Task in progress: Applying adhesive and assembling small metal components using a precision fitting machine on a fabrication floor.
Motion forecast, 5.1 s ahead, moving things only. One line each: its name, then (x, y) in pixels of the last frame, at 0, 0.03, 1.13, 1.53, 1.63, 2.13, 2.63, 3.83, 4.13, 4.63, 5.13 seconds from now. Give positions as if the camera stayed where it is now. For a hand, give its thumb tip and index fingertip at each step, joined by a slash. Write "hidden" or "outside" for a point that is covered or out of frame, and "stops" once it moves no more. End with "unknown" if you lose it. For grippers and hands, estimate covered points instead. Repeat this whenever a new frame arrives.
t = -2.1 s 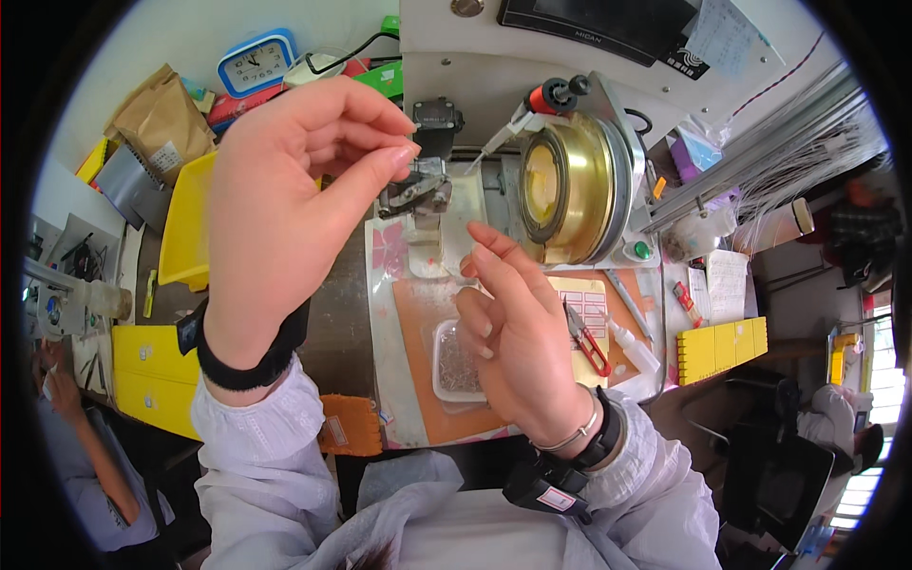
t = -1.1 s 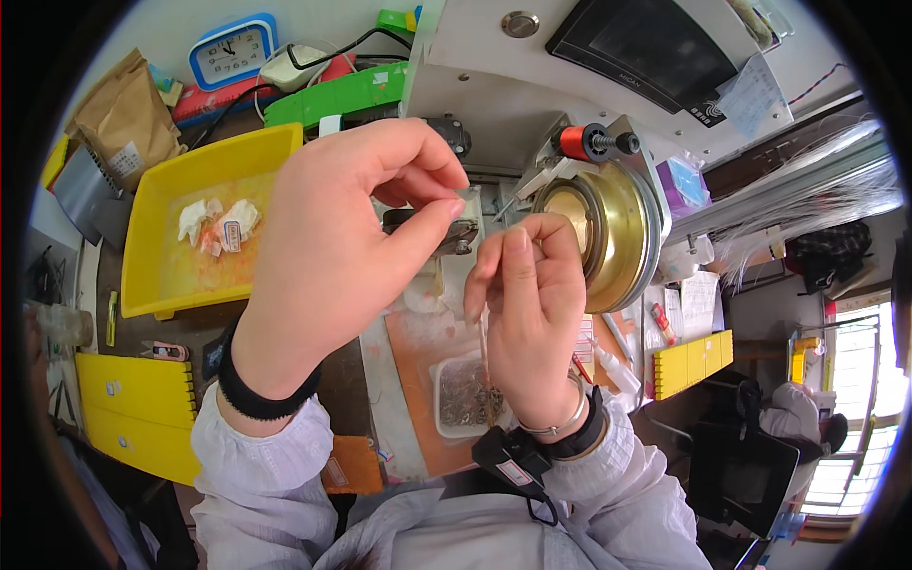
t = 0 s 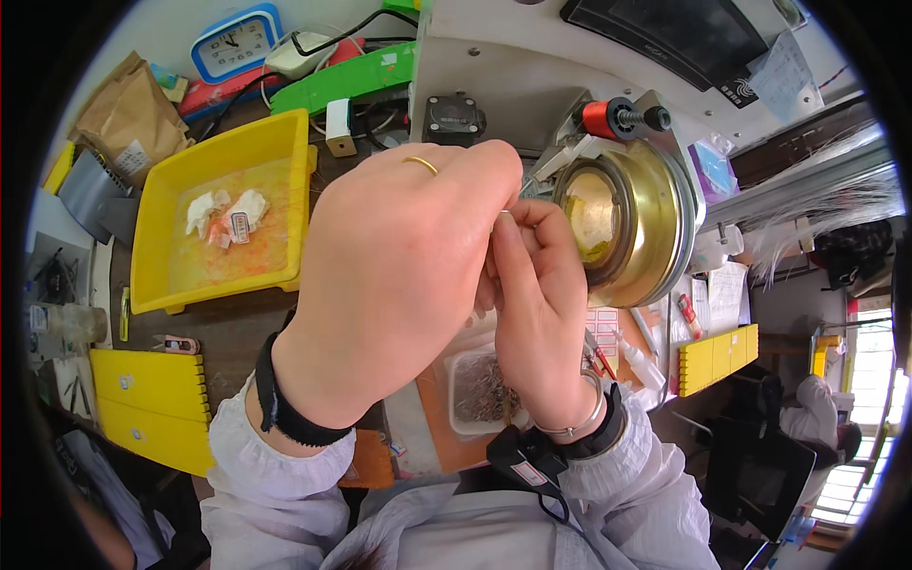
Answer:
left hand: (465, 211)/(485, 197) (465, 211)/(485, 197) (413, 299)/(384, 210) (421, 302)/(404, 226) (421, 302)/(413, 243) (400, 280)/(400, 253) (345, 244)/(341, 253) (666, 449)/(666, 380) (629, 398)/(620, 395) (559, 397)/(540, 414) (566, 398)/(553, 410)
right hand: (500, 227)/(494, 224) (499, 222)/(493, 220) (510, 211)/(510, 222) (521, 275)/(490, 271) (514, 300)/(487, 303) (530, 562)/(503, 556) outside (620, 429)/(624, 415) (625, 413)/(659, 371) (767, 251)/(772, 243) (779, 310)/(781, 297)

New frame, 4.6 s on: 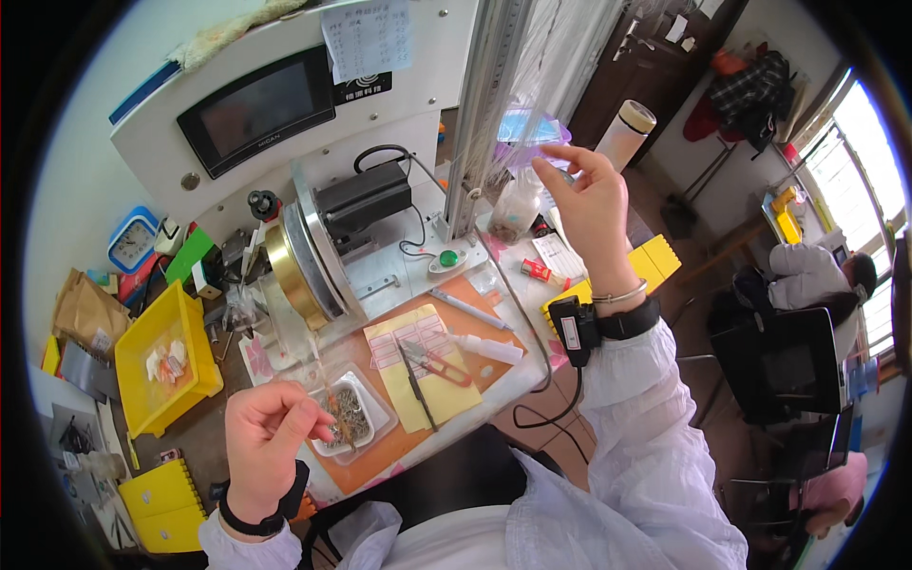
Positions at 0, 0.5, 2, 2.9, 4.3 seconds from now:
clear fishing line strand: hidden (565, 190) (585, 152) (415, 350) (300, 286)
left hand: (307, 400)/(318, 418) (313, 399)/(323, 412) (359, 380)/(364, 380) (400, 367)/(402, 357) (276, 302)/(274, 288)
right hand: (547, 165)/(556, 153) (578, 210)/(574, 196) (584, 164)/(587, 163) (421, 373)/(426, 344) (342, 271)/(330, 265)

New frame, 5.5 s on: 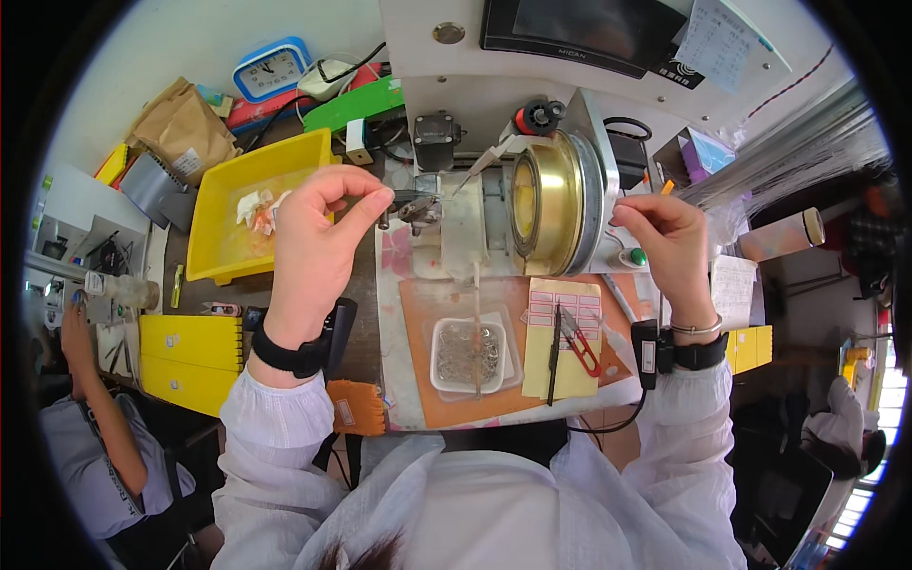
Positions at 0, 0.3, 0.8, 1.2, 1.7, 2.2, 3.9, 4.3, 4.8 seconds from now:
left hand: (382, 200)/(377, 197) (386, 196)/(383, 196) (373, 196)/(368, 199) (362, 203)/(358, 206) (375, 215)/(377, 212) (385, 238)/(397, 182) (343, 219)/(356, 153) (438, 187)/(463, 167) (420, 311)/(444, 299)
right hand: (618, 212)/(615, 203) (624, 214)/(622, 205) (619, 211)/(618, 205) (609, 218)/(610, 212) (603, 224)/(604, 214) (653, 269)/(651, 257) (446, 227)/(457, 198) (468, 196)/(459, 190) (458, 233)/(441, 243)

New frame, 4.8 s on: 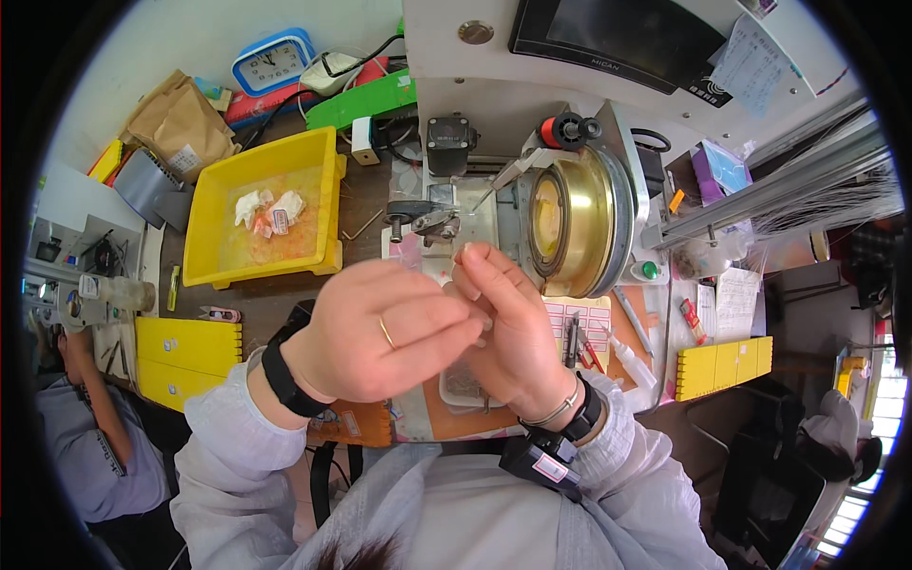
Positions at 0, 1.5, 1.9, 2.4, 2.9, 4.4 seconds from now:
thin glue applicator stick: (490, 353) (490, 353) (490, 353) (509, 327) (520, 327) (495, 349)
left hand: (438, 330)/(465, 321) (467, 290)/(491, 262) (472, 275)/(488, 269) (463, 265)/(482, 264) (461, 267)/(483, 266) (439, 262)/(456, 259)
right hand: (479, 248)/(460, 257) (504, 296)/(499, 313) (531, 379)/(522, 347) (519, 391)/(500, 359) (553, 375)/(537, 349) (576, 372)/(602, 307)

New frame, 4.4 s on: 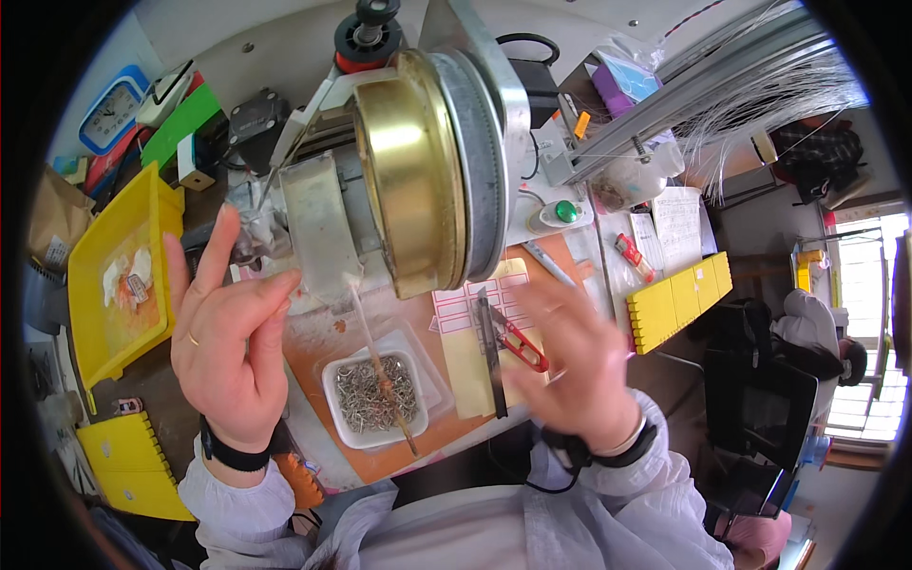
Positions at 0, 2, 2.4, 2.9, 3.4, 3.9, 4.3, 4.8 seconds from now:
left hand: (270, 291)/(284, 282) (317, 310)/(311, 306) (315, 305)/(313, 304) (315, 303)/(318, 302) (316, 303)/(318, 298) (315, 301)/(314, 300) (313, 310)/(313, 299) (315, 301)/(319, 300)
right hand: (498, 374)/(510, 282) (505, 380)/(493, 368) stops

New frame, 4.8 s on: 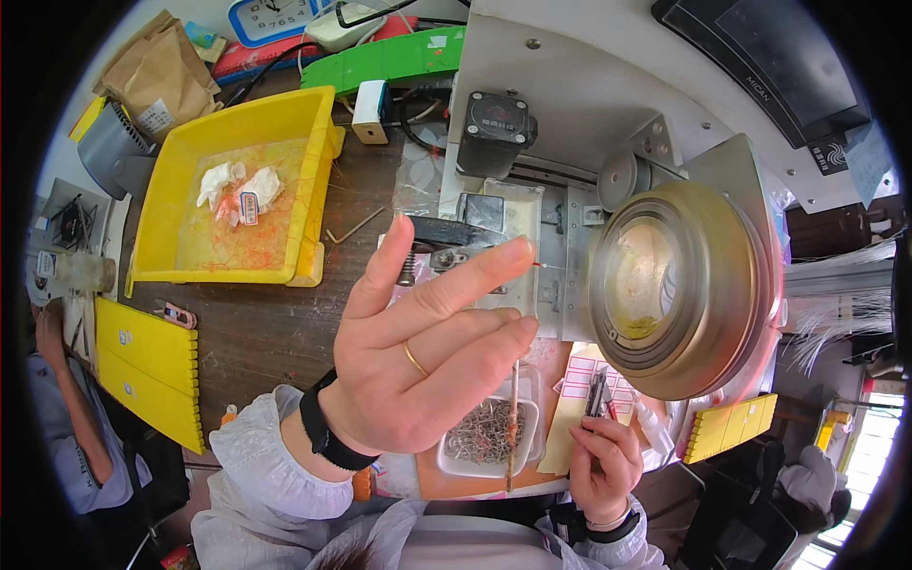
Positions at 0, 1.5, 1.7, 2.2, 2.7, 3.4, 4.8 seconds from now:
black tweezers: (594, 399) (594, 399) (590, 412) (643, 447) (726, 501) (720, 560) (665, 378)
left hand: (498, 337)/(508, 340) (489, 297)/(510, 306) (488, 301)/(505, 313) (485, 303)/(508, 312) (489, 308)/(504, 324) (500, 337)/(517, 346) (512, 380)/(536, 352)
right hand: (582, 442)/(576, 432) (587, 443)/(599, 427) (577, 428)/(595, 409) (617, 439)/(609, 421) (706, 487)/(713, 460) (639, 474)/(702, 498) (604, 316)/(615, 305)

